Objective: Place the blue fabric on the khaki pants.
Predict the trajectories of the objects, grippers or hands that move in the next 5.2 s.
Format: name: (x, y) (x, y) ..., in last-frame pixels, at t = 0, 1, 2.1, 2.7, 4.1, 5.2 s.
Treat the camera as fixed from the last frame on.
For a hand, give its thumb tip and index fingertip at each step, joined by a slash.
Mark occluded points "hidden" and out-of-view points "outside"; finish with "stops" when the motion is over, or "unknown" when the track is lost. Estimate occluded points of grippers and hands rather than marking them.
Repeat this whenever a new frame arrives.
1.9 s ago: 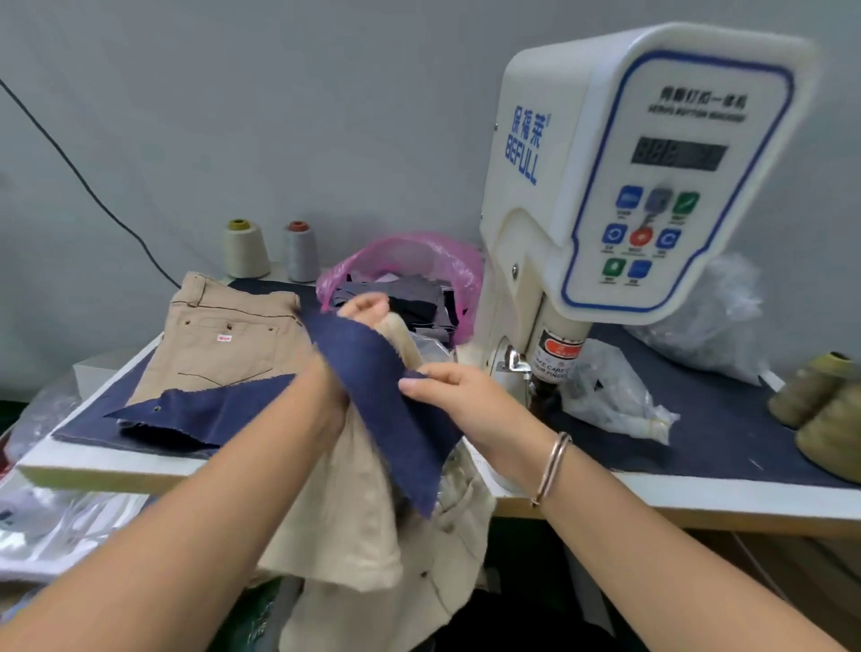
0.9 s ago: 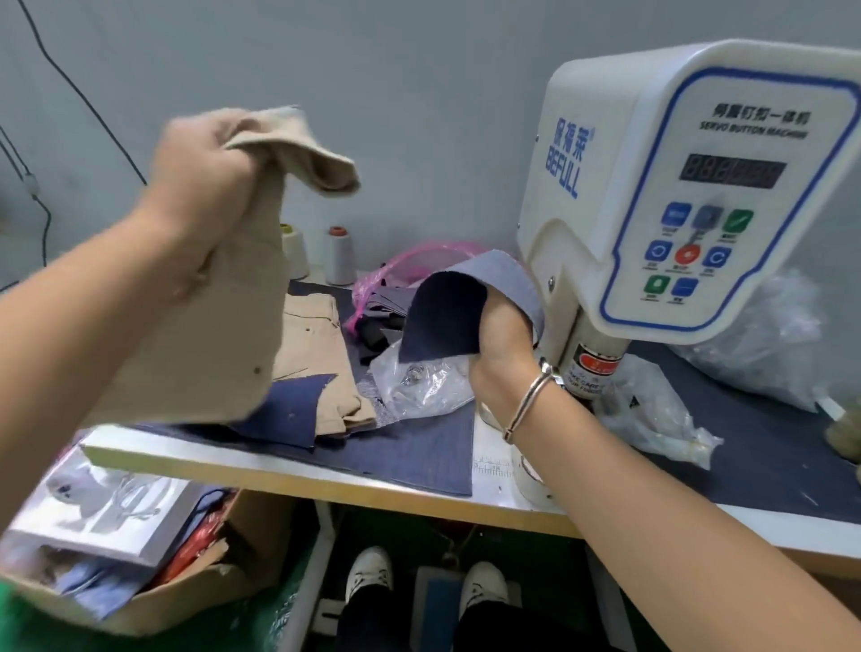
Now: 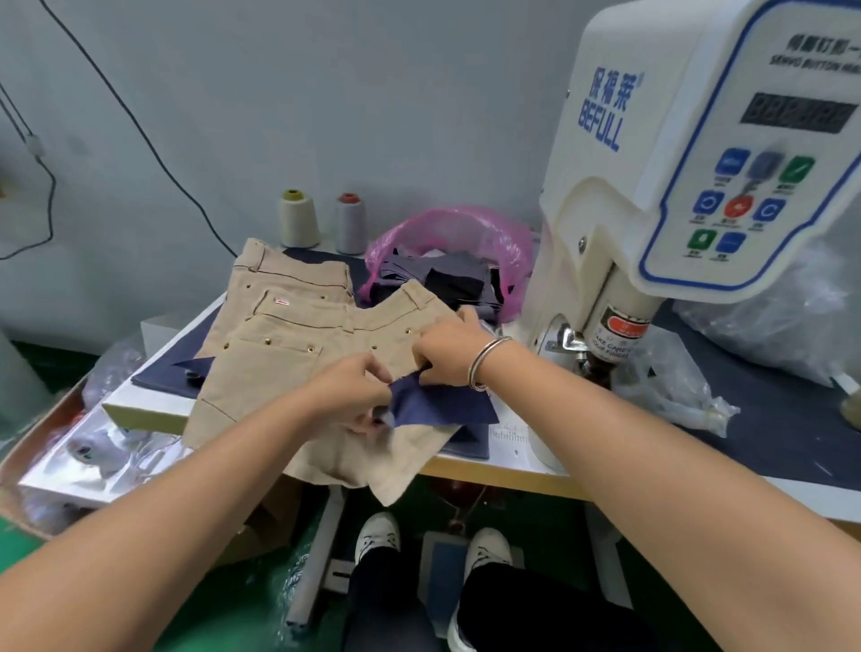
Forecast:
khaki shorts: (323, 370) (333, 368) (337, 368) (337, 368) (455, 428) (608, 510)
triangular blue fabric piece: (437, 402) (413, 383) (470, 373) (450, 394) (492, 349) (589, 433)
left hand: (379, 397)/(389, 384) (408, 374)/(386, 381) (461, 413)/(472, 413) (416, 396)/(423, 391) (493, 305)/(448, 281) (556, 394)/(532, 407)
right hand: (415, 372)/(425, 361) (473, 400)/(487, 390) (481, 373)/(474, 410) (452, 420)/(439, 413) (565, 366)/(540, 356) (654, 412)/(654, 408)

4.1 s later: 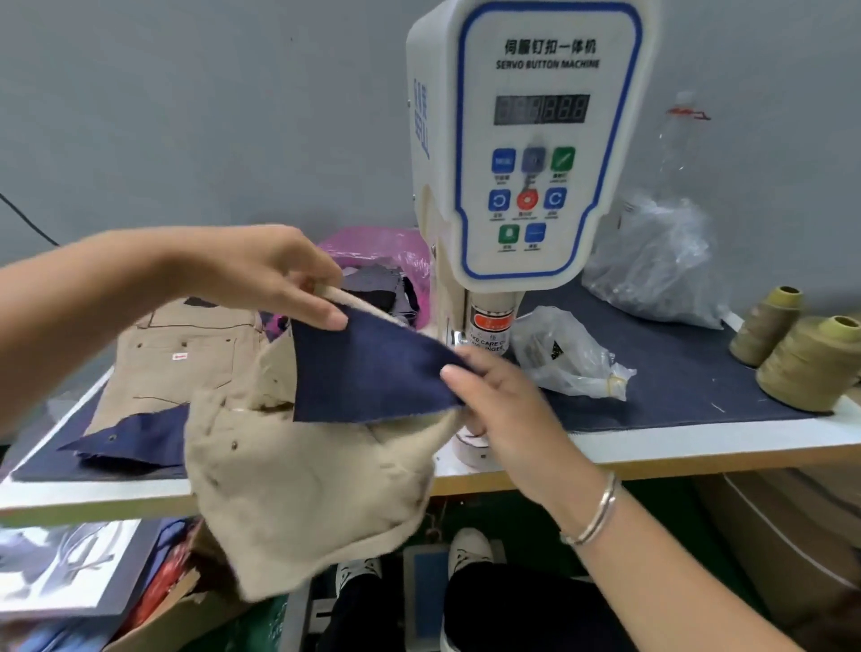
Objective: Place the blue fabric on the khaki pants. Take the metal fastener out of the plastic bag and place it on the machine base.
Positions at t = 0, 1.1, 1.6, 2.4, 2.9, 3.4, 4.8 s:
khaki shorts: (316, 464) (505, 502) (508, 506) (506, 508) (484, 508) (461, 511) (462, 526)
triangular blue fabric piece: (361, 370) (496, 425) (508, 423) (506, 424) (484, 431) (454, 436) (451, 450)
left hand: (348, 327)/(309, 310) (457, 395)/(436, 413) (465, 395)/(446, 414) (458, 391)/(444, 413) (437, 387)/(424, 408) (405, 398)/(397, 419) (408, 404)/(395, 425)
right hand: (438, 371)/(410, 367) (555, 391)/(554, 387) (569, 389)/(563, 377) (571, 388)/(571, 372) (545, 425)/(536, 396) (553, 346)/(553, 345) (544, 333)/(547, 335)

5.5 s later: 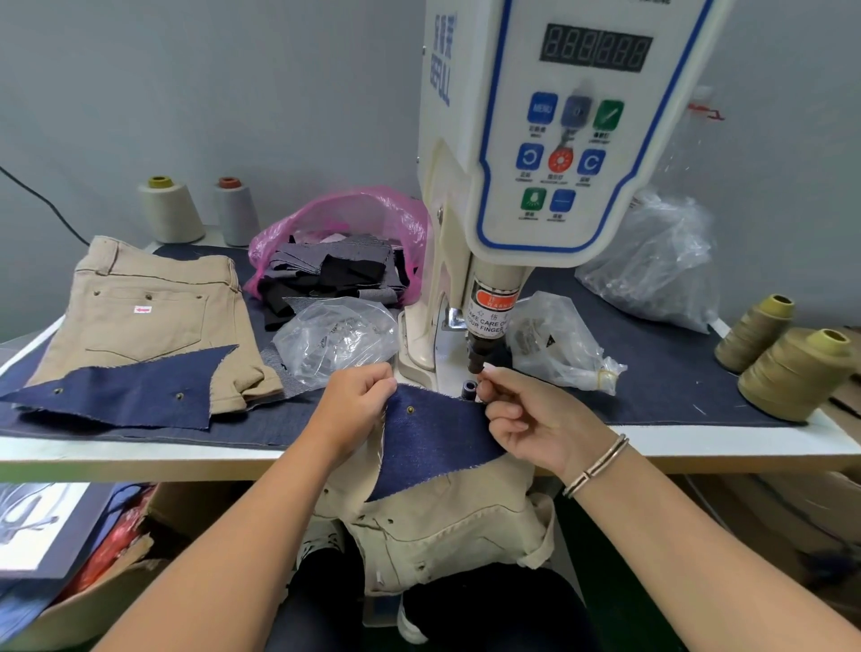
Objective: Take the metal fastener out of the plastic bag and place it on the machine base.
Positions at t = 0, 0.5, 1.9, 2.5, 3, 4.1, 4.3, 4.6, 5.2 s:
khaki shorts: (437, 518) (435, 518) (406, 520) (403, 521) (401, 521) (436, 512) stops
triangular blue fabric piece: (430, 433) (428, 437) (411, 466) (411, 463) (411, 464) (437, 445) stops
left hand: (392, 383)/(377, 404) (391, 383)/(376, 405) (388, 391)/(392, 394) (387, 397)/(388, 406) (392, 398)/(400, 407) (401, 388)/(382, 406) stops
right hand: (476, 370)/(481, 381) (482, 372)/(472, 376) (342, 346)/(333, 331) (355, 319)/(344, 317) (352, 322)/(349, 319) (479, 386)/(482, 382) (469, 375)/(467, 375) (470, 375)/(466, 380) (475, 385)/(468, 384)

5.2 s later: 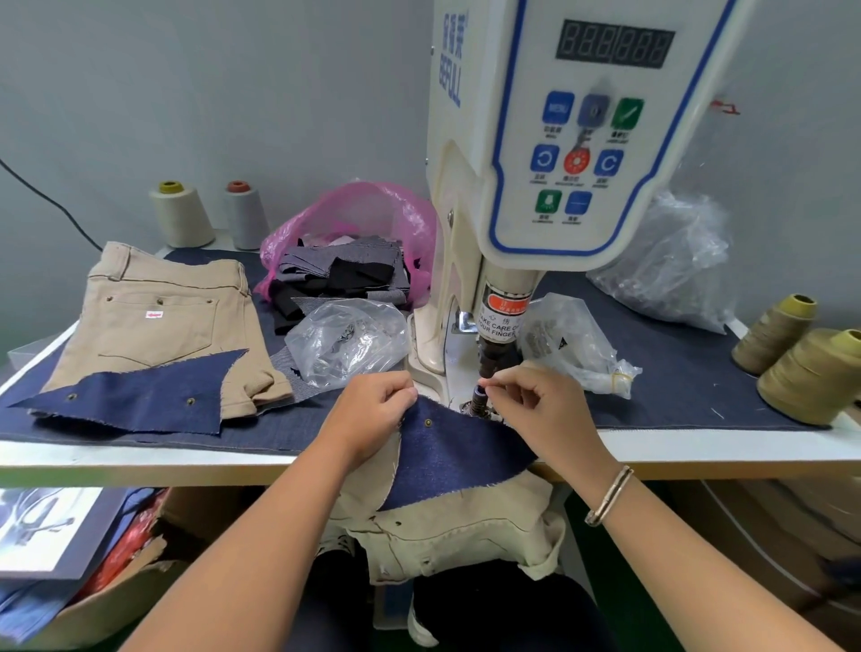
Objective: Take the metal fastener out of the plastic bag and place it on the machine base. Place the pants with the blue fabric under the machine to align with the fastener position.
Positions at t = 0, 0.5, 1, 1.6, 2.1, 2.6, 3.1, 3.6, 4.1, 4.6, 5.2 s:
khaki shorts: (444, 518) (428, 514) (414, 519) (441, 487) (440, 488) (442, 489) (463, 508) (443, 493) (439, 505) (443, 476) (437, 480)
triangular blue fabric piece: (444, 450) (455, 448) (432, 447) (400, 417) (402, 416) (405, 420) (399, 482) (354, 451) (312, 508) (281, 507) (299, 498)
small metal fastener cap: hidden hidden hidden hidden hidden (483, 399) (448, 397) (404, 395) (283, 511) (267, 527) hidden
left hand: (411, 391)/(396, 412) (428, 387)/(411, 404) (409, 385)/(383, 386) (373, 383)/(387, 391) (376, 387)/(389, 391) (375, 387)/(390, 401) (505, 418)/(497, 411) (429, 370)/(421, 386) (429, 387)/(441, 369) (408, 359)/(379, 398) (408, 384)/(373, 416)
right hand: (486, 389)/(479, 388) (514, 448)/(529, 468) (511, 473)/(555, 502) (505, 386)/(502, 365) (506, 379)/(509, 364) (511, 388)/(519, 375) (488, 411)/(499, 394) (561, 447)/(560, 464) (470, 408)/(448, 409) (531, 411)/(534, 421) (548, 327)/(550, 332)

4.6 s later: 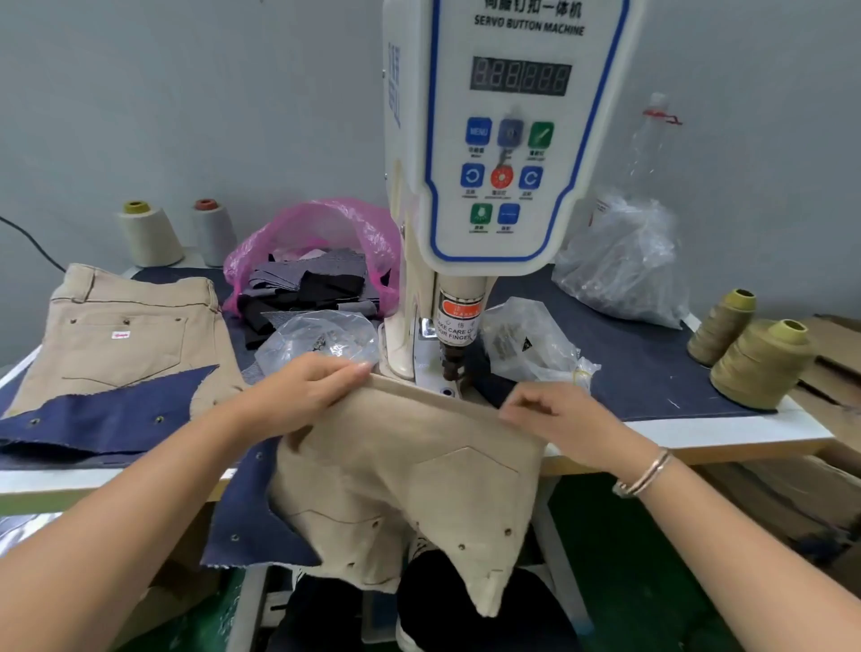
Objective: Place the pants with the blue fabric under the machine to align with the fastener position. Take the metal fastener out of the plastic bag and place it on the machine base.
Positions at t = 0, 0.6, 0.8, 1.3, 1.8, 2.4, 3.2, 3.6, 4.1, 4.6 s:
khaki shorts: (410, 477) (409, 484) (410, 487) (409, 489) (410, 489) (407, 489) (401, 494) (404, 490) (397, 496) (365, 502)
triangular blue fabric piece: (249, 518) (271, 509) (276, 523) (276, 526) (276, 528) (277, 528) (277, 529) (280, 527) (279, 526) (287, 528)
small metal fastener cap: hidden hidden hidden hidden hidden (462, 370) (451, 384) (445, 381) hidden hidden
left hand: (372, 366)/(345, 406) (377, 391)/(344, 425) (375, 390)/(345, 422) (373, 390)/(340, 424) (373, 391)/(346, 424) (373, 390)/(342, 421) (371, 390)/(341, 420) (370, 390)/(340, 420) (371, 389)/(342, 420) (358, 402)/(341, 424)
right hand: (494, 410)/(496, 419) (513, 330)/(516, 335) (516, 329)/(517, 333) (512, 334)/(516, 339) (527, 336)/(531, 347) (467, 360)/(462, 381) (453, 381)/(438, 393) (441, 389)/(435, 393) (421, 414)/(396, 430) (338, 340)/(331, 343)

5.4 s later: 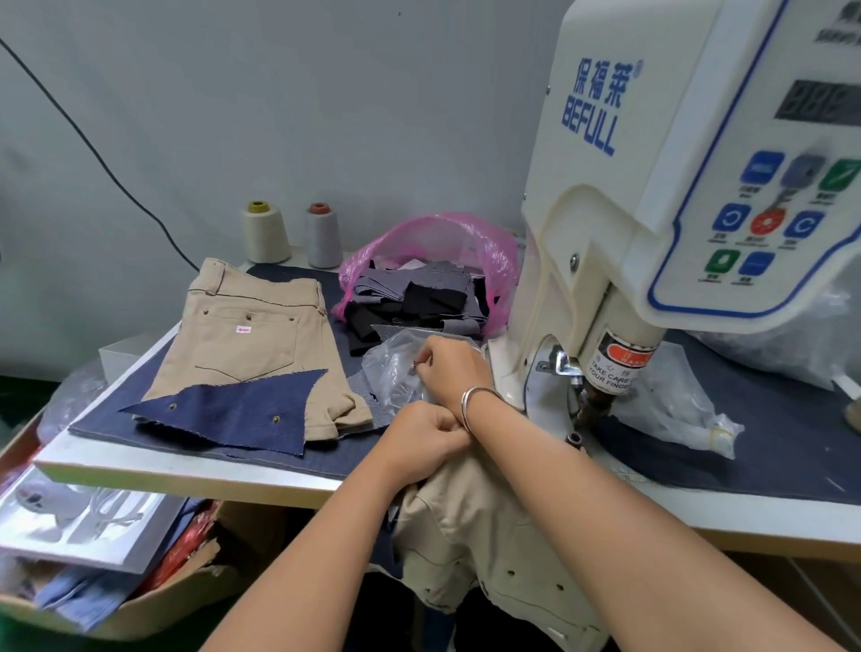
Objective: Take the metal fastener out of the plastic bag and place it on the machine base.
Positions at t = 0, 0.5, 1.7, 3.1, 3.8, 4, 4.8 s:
khaki shorts: (471, 538) (491, 541) (480, 546) (468, 507) (466, 511) (470, 508) (477, 508)
small metal fastener stud: (416, 362) (541, 465) (580, 442) hidden hidden hidden hidden
left hand: (464, 437)/(446, 449) (478, 422)/(448, 449) (473, 428)/(464, 450) (477, 422)/(438, 444) stops
right hand: (424, 360)/(417, 360) (537, 470)/(535, 468) (477, 436)/(453, 427) (403, 293)/(412, 292) (399, 295)/(409, 292) (404, 283)/(406, 288) (433, 237)/(427, 253)

